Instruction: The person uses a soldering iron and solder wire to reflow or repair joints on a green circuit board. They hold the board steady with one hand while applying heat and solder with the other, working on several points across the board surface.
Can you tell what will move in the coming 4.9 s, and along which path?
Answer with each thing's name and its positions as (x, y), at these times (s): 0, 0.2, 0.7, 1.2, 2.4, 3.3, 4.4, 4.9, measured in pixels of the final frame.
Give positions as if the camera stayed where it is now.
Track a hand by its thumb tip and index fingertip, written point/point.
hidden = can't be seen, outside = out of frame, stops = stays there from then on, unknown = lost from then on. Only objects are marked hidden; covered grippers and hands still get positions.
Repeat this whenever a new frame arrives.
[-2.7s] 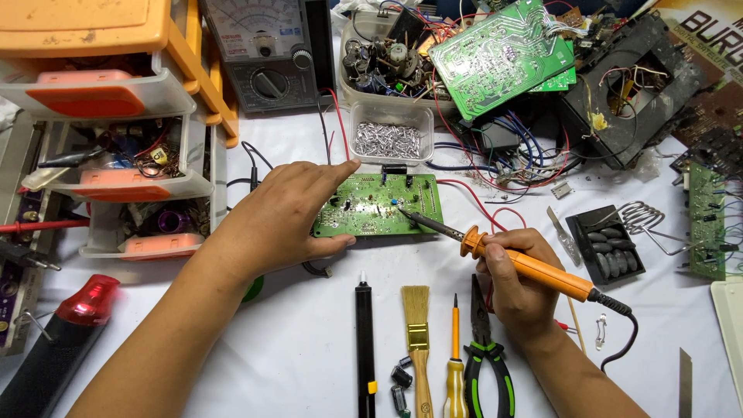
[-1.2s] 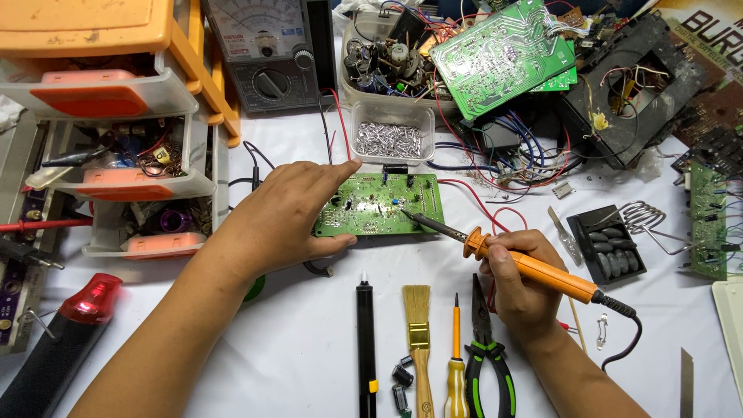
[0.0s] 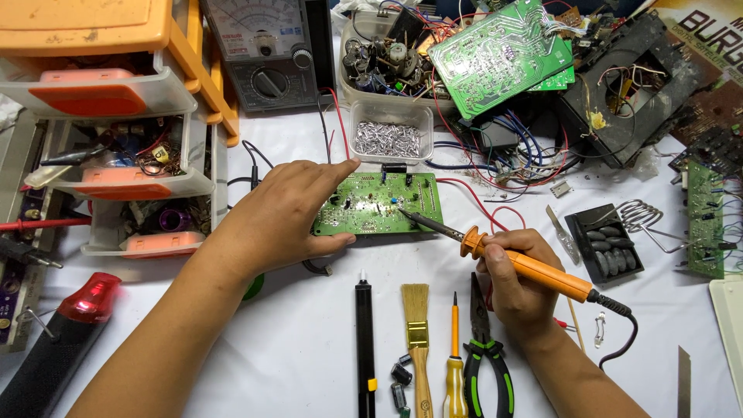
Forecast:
right hand: (496, 246)/(491, 244) (497, 246)/(492, 244) (506, 242)/(499, 242) (498, 246)/(494, 244) (505, 241)/(499, 241) (503, 244)/(491, 241) (502, 245)/(490, 242) (517, 241)/(503, 240)

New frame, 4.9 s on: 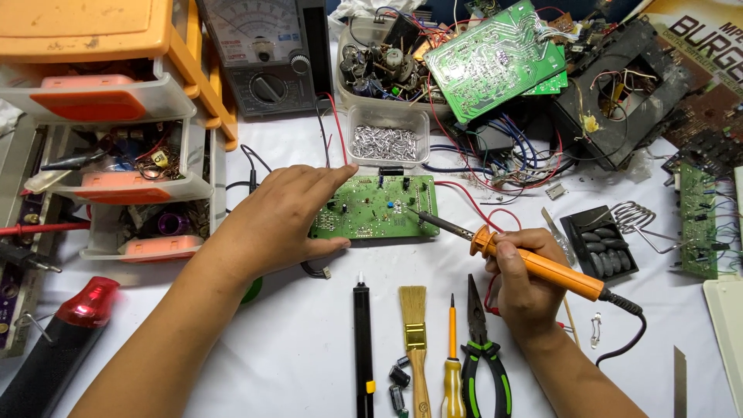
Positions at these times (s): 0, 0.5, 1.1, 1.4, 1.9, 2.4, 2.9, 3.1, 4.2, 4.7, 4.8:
orange soldering iron: (526, 260) (567, 248) (559, 239) (557, 243) (546, 240) (549, 247) (536, 254) (531, 257) (534, 261) (525, 263) (523, 261)
green spool of solder wire: (251, 290) (251, 290) (251, 290) (251, 290) (251, 290) (251, 290) (251, 290) (251, 290) hidden (285, 264) (293, 261)
left hand: (346, 245)/(352, 169) (348, 245)/(350, 168) (348, 248)/(345, 158) (346, 247)/(342, 154) (345, 247)/(343, 158) (345, 243)/(347, 159) (344, 241)/(348, 158) (346, 242)/(345, 160) (269, 266)/(247, 237) (258, 278)/(257, 294) (272, 274)/(261, 295)
right hand: (513, 243)/(500, 242) (546, 230)/(538, 225) (542, 226)/(545, 216) (537, 227)/(538, 219) (527, 227)/(527, 220) (534, 232)/(531, 226) (522, 237)/(512, 235) (517, 239)/(507, 237) (515, 245)/(515, 243) (505, 249)/(504, 248) (503, 248)/(502, 246)

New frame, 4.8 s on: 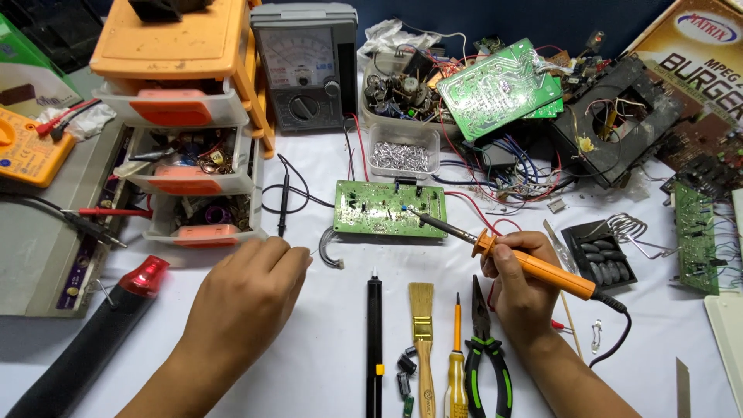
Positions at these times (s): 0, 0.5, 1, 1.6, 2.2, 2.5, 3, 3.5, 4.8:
orange soldering iron: (520, 259) (513, 260) (500, 264) stops
green spool of solder wire: (316, 251) (349, 241) (383, 231) (380, 232) (379, 231) (379, 231) (378, 231) (378, 232) (372, 231)
left hand: (299, 257)/(289, 273) (351, 230)/(354, 244) (355, 230)/(362, 237) (352, 232)/(360, 238) (353, 232)/(356, 241) (348, 232)/(353, 244) (349, 234)/(354, 242) (348, 234)/(354, 244) (350, 230)/(353, 231)
right hand: (502, 247)/(501, 246) (496, 248)/(495, 248) (481, 255)/(481, 255) (476, 256)/(477, 254) stops

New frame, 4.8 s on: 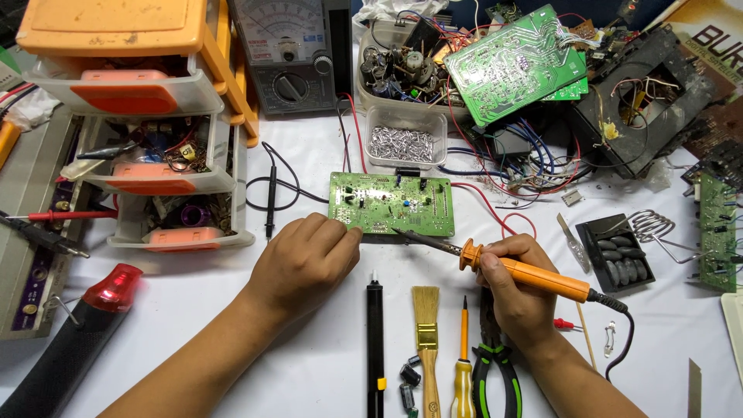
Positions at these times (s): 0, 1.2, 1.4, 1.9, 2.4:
orange soldering iron: (509, 267) (548, 254) stops
left hand: (347, 233)/(351, 235) (305, 246)/(307, 248) (303, 251)/(306, 249) (295, 247)/(299, 246) (291, 252)/(298, 249)
right hand: (489, 255)/(487, 256) (532, 235)/(523, 236) (530, 236)/(521, 234) (528, 236)/(519, 237) (534, 235)/(525, 234)

